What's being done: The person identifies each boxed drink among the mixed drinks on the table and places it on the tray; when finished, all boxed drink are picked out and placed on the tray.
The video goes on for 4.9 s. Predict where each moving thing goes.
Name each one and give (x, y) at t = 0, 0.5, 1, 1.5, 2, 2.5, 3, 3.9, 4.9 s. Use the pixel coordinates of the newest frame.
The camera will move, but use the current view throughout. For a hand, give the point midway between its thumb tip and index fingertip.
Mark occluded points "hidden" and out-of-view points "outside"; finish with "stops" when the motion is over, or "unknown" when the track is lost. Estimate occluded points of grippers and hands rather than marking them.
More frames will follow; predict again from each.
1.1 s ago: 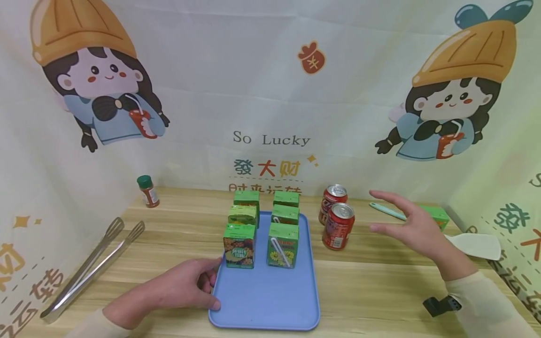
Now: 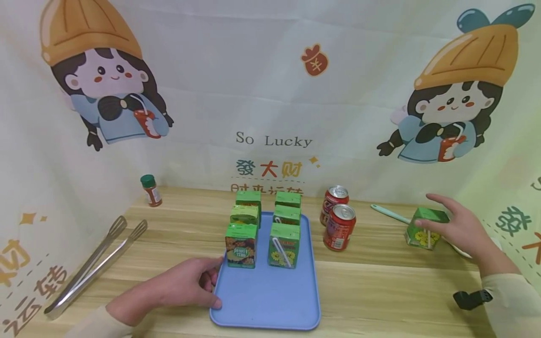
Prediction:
green juice box with straw: (425, 229) (426, 229) (425, 230) (423, 231) (421, 231) (417, 232) (405, 233) (374, 237) (318, 265)
right hand: (405, 203) (406, 206) (406, 210) (405, 211) (400, 213) (394, 214) (383, 214) (355, 218) (301, 248)

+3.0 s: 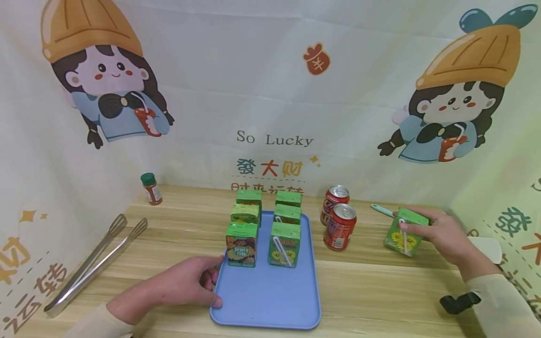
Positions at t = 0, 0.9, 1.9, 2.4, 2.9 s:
green juice box with straw: (407, 233) (378, 237) (322, 266) (299, 272) (286, 274)
right hand: (383, 213) (356, 217) (302, 247) (281, 254) (268, 257)

